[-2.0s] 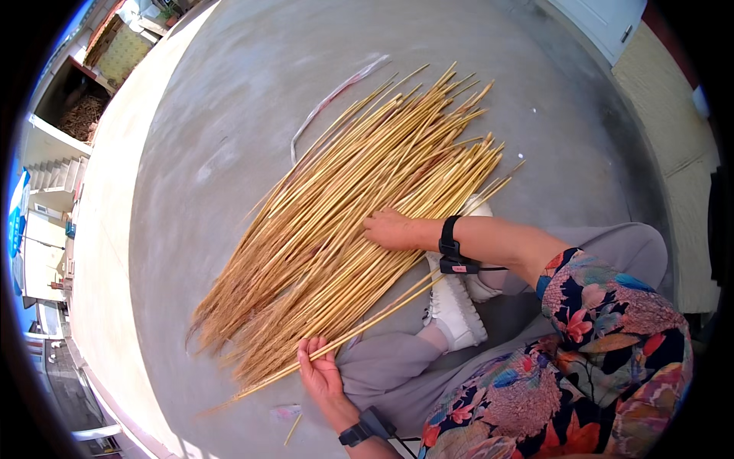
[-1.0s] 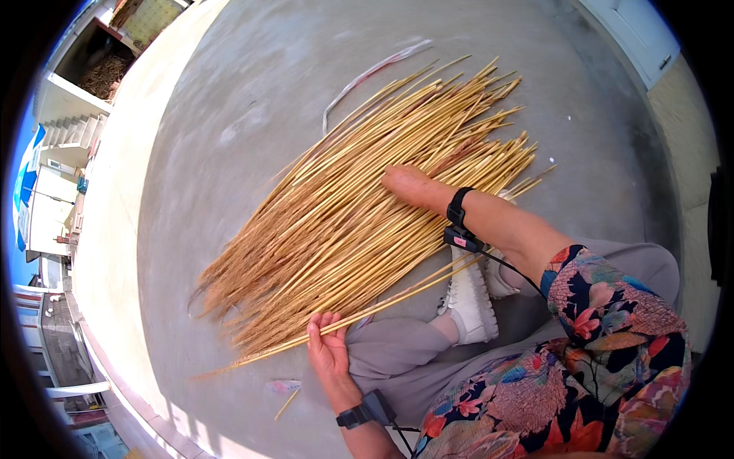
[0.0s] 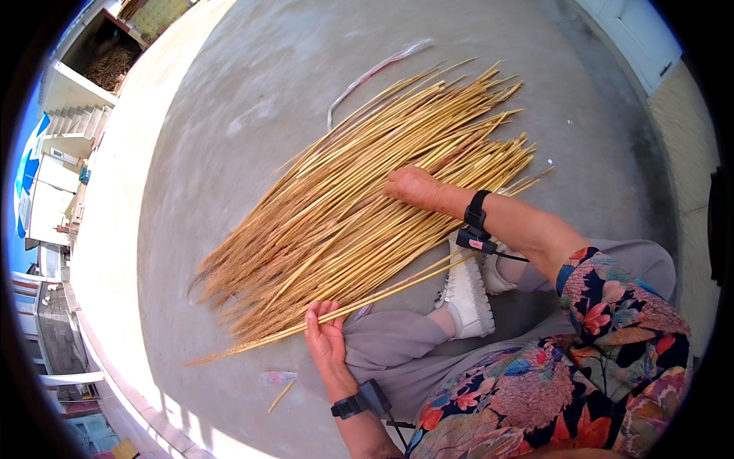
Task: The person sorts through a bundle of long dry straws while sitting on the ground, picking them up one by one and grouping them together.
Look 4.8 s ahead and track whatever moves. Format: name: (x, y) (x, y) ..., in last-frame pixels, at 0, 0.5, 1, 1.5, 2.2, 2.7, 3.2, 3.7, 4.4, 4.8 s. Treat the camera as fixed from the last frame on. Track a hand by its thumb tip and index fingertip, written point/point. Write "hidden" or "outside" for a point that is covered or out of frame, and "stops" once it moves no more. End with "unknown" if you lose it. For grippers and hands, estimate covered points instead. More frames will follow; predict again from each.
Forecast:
right hand: (394, 195)/(391, 193) (388, 212)/(390, 210) (409, 201)/(400, 197) (411, 199)/(404, 196) (390, 203)/(389, 198) (389, 227)/(385, 224) (399, 228)/(394, 224) (405, 237)/(400, 233) (418, 201)/(411, 199) (392, 191)/(384, 186)

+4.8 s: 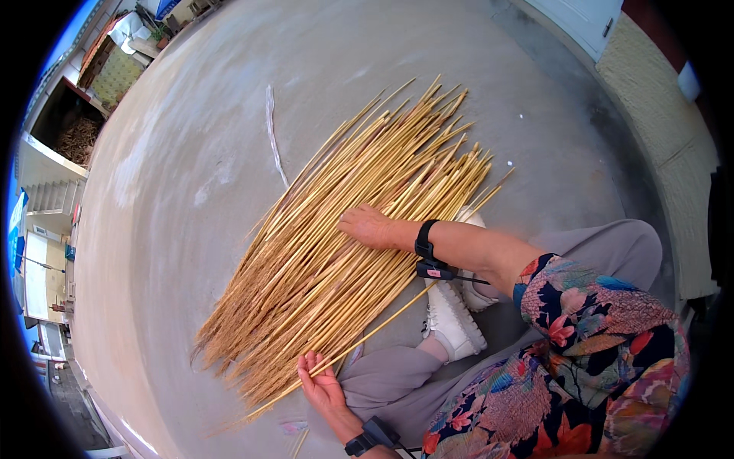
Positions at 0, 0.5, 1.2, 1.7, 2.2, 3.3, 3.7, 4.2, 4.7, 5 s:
right hand: (354, 234)/(346, 232) (364, 238)/(361, 236) (374, 256)/(371, 256) (357, 245)/(347, 242) (365, 259)/(362, 257) (348, 241)/(343, 238) (354, 244)/(352, 242) (346, 221)/(343, 219) (348, 216)/(343, 214) (350, 222)/(346, 221)

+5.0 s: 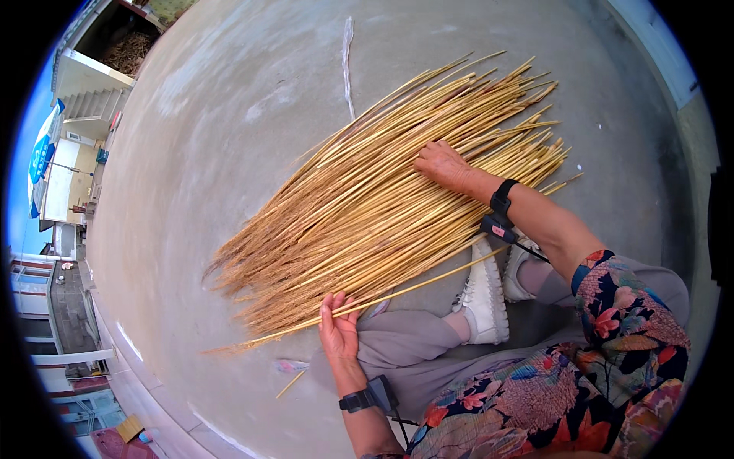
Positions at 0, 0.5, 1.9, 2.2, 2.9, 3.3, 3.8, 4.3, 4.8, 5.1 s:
small bunch of dry straws: (365, 306) (371, 303) (365, 306) (366, 308) (371, 298) (369, 297) (364, 301) (376, 297) (371, 305) (375, 304)
single long dry straw: hidden hidden hidden (414, 147) (411, 198) (386, 247) hidden hidden hidden hidden
right hand: (426, 172)/(422, 169) (434, 176)/(432, 175) (423, 143)/(419, 144) (424, 146)/(421, 144) (417, 209)/(415, 204) (400, 261)/(403, 256) (401, 300)/(397, 290) (402, 294)/(404, 286) (420, 175)/(416, 169) (425, 188)/(420, 180)

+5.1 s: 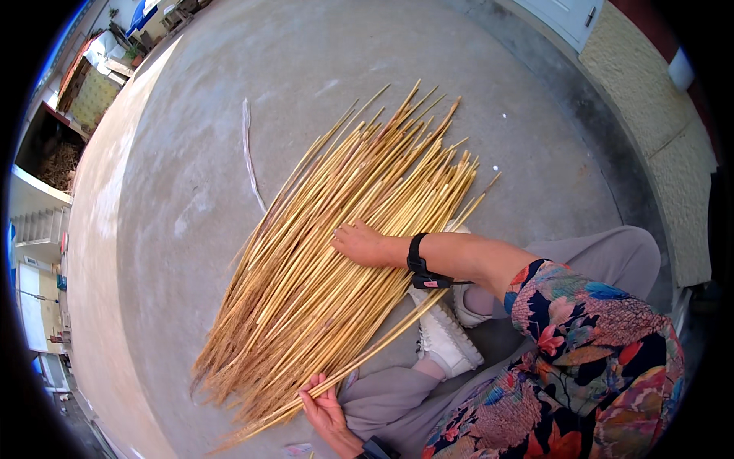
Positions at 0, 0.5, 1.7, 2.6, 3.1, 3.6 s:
right hand: (349, 250)/(341, 244) (359, 263)/(346, 254) (352, 258)/(342, 251) (352, 244)/(345, 241) (352, 247)/(346, 245) (350, 255)/(347, 254)

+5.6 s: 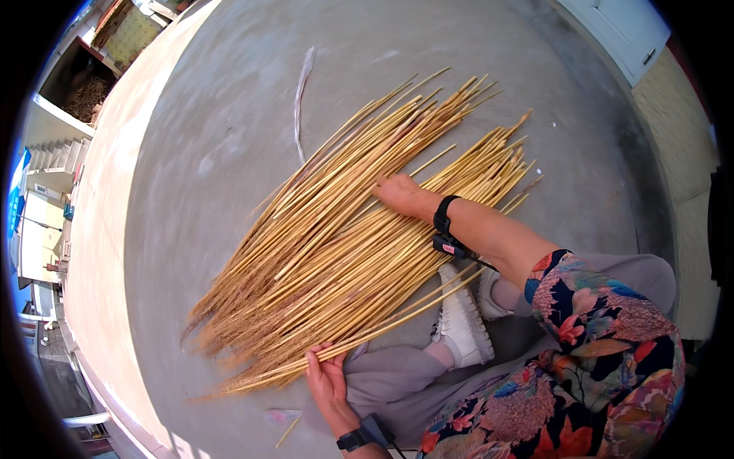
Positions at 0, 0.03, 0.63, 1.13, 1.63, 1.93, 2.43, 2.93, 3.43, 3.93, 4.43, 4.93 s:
single long dry straw: (373, 203) (373, 208) (383, 180) (404, 173) (381, 200) (366, 223) (365, 231) (367, 233) (361, 236) (359, 284) (366, 316) hidden
left hand: (307, 353)/(318, 349) (307, 353)/(318, 349) (311, 343)/(321, 338) (310, 341)/(320, 337) (307, 347)/(317, 343) (306, 349)/(316, 345) (305, 349)/(315, 344) (309, 348)/(318, 344) (307, 351)/(316, 346) (301, 353)/(306, 339) (299, 354)/(301, 341) (295, 358)/(295, 345)
right hand: (391, 196)/(385, 194) (390, 197)/(384, 194) (412, 167)/(413, 163) (438, 149)/(442, 143) (402, 186)/(402, 180) (387, 224)/(383, 223) (383, 234)/(381, 234) (387, 233)/(382, 230) (376, 238)/(375, 235) (372, 286)/(369, 283) (381, 308)/(382, 310) (441, 290)/(430, 284)

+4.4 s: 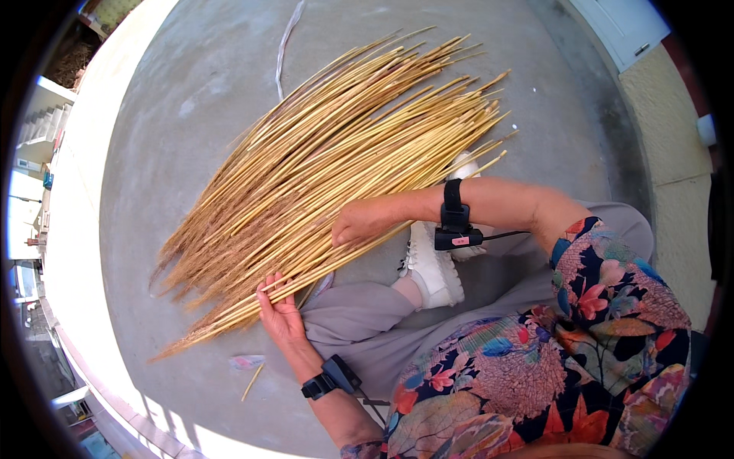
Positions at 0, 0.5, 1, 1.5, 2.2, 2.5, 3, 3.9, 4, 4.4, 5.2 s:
small bunch of dry straws: (310, 275) (317, 270) (319, 275) (320, 276) (319, 270) (302, 279) (296, 282) (307, 309) (304, 314) (306, 314) (298, 319)
left hand: (257, 294)/(260, 280) (253, 299)/(254, 284) (251, 299)/(256, 287) (252, 300)/(255, 288) (250, 301)/(254, 290) (249, 303)/(253, 291) (250, 306)/(253, 296) (249, 319)/(259, 318) (249, 325)/(259, 322) (261, 318)/(265, 305) (263, 318)/(260, 301)
right hand: (344, 241)/(346, 245) (410, 223)/(399, 218) (402, 214)/(405, 214) (402, 216)/(403, 218) (440, 172)/(442, 176) (427, 168)/(426, 163) (379, 215)/(359, 200) (349, 280)/(345, 272) (364, 236)/(358, 234) (386, 208)/(378, 209) (359, 296)/(360, 289)

